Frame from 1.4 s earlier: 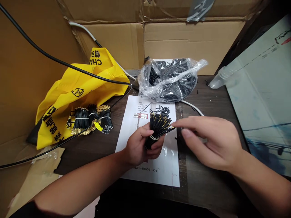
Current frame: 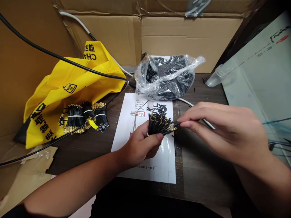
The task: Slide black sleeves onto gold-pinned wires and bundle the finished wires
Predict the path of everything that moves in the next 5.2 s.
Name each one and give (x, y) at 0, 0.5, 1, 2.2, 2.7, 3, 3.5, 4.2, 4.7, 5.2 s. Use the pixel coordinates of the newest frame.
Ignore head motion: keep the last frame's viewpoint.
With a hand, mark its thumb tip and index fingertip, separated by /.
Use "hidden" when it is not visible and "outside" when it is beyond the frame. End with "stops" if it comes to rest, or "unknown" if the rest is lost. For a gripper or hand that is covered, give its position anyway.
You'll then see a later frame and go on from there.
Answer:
bundle of black gold-pinned wires: (158, 127) (158, 128) (158, 129) (158, 133) (156, 135) (156, 132) (155, 132) (155, 130) (153, 125) (153, 124)
left hand: (164, 134)/(158, 135) (165, 136)/(159, 135) (166, 137)/(165, 138) (164, 140)/(169, 148) (157, 134)/(169, 145) (153, 130)/(161, 146) (154, 133)/(160, 143) (158, 135)/(157, 145) (159, 135)/(160, 138) (161, 135)/(162, 131)
right hand: (184, 125)/(180, 126) (181, 127)/(179, 127) (175, 131)/(178, 131) (172, 132)/(168, 123) (174, 128)/(169, 125) (170, 137)/(171, 133) (167, 136)/(165, 135) (163, 140)/(162, 141) (168, 137)/(165, 134) (171, 135)/(167, 135)

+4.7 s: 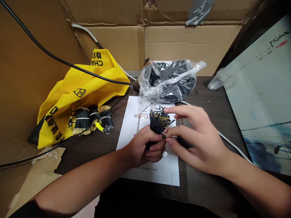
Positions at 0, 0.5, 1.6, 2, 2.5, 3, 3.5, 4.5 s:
bundle of black gold-pinned wires: (157, 127) (157, 126) (153, 123) (156, 125) (157, 129) (158, 134) (160, 133) (162, 132)
left hand: (163, 137)/(164, 139) (165, 136)/(166, 133) (162, 135)/(162, 129) (166, 136)/(164, 134) (164, 145)/(165, 139) (160, 145)/(164, 145) (162, 141)/(165, 144) (154, 117)/(169, 139)
right hand: (172, 139)/(169, 136) (175, 137)/(171, 136) (175, 139)/(173, 134) (178, 130)/(173, 130) (178, 126)/(176, 116) (173, 131)/(172, 125) (172, 131)/(170, 125) (178, 129)/(178, 125)

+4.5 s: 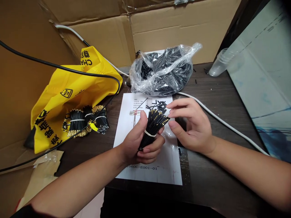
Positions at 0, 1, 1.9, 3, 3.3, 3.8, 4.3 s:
bundle of black gold-pinned wires: (153, 127) (145, 127) (157, 135) (153, 141) (155, 144) (163, 129) (164, 125)
left hand: (142, 110)/(161, 134) (154, 143)/(152, 137) (167, 153)/(161, 147) (155, 157)/(157, 157) (155, 159)/(162, 163) (170, 136)/(170, 148) (164, 126)/(169, 138)
right hand: (172, 122)/(169, 117) (179, 151)/(180, 148) (178, 129)/(180, 123) (166, 147)/(160, 124) (165, 146)/(158, 132) (172, 133)/(171, 126) (173, 133)/(174, 122)

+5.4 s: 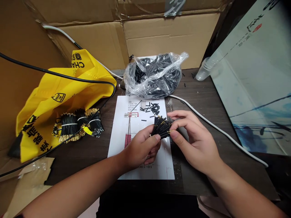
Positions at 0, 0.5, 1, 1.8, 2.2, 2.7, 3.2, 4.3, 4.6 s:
bundle of black gold-pinned wires: (160, 130) (160, 131) (159, 132) (164, 145) (163, 150) (158, 151) (161, 145) (151, 127) (150, 126)
right hand: (172, 132)/(171, 132) (174, 134)/(172, 134) (172, 136)/(170, 134) (169, 129)/(157, 126) (172, 135)/(144, 126) (160, 145)/(140, 130) (197, 116)/(146, 111) (156, 133)/(159, 130) (155, 128)/(160, 128)

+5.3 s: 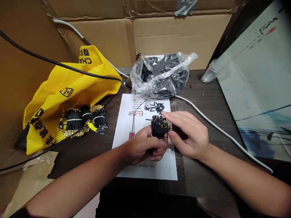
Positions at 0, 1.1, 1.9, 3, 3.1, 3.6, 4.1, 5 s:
bundle of black gold-pinned wires: (158, 129) (154, 131) (156, 133) (160, 135) (161, 135) (163, 131) (157, 130) (158, 132)
left hand: (168, 145)/(164, 140) (158, 133)/(156, 143) (149, 112)/(159, 140) (170, 135)/(167, 145) (169, 136)/(166, 148) (170, 145)/(166, 142) (165, 133)/(166, 138) (164, 129)/(167, 136)
right hand: (170, 135)/(165, 118) (170, 132)/(166, 119) (169, 132)/(167, 125) (174, 133)/(173, 129) (174, 134)/(174, 130) (170, 133)/(173, 131) (171, 132)/(168, 126) (169, 132)/(167, 129)

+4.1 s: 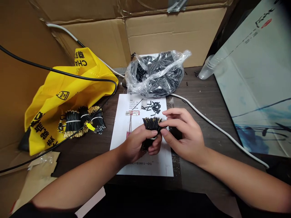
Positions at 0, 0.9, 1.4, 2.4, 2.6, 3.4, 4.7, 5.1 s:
bundle of black gold-pinned wires: (151, 130) (151, 131) (153, 132) (154, 130) (154, 133) (162, 136) (161, 135) (163, 137)
left hand: (158, 132)/(159, 137) (157, 128)/(160, 135) (154, 140)/(158, 134) (161, 137)/(157, 137) (161, 140)/(158, 143) (169, 145)/(167, 142) (167, 146)/(173, 134) (166, 149)/(175, 129)
right hand: (164, 131)/(161, 126) (162, 131)/(160, 128) (161, 134)/(162, 137) (171, 133)/(171, 131) (170, 132)/(170, 135) (179, 127)/(180, 124) (176, 137)/(174, 132) (175, 143)/(170, 139)

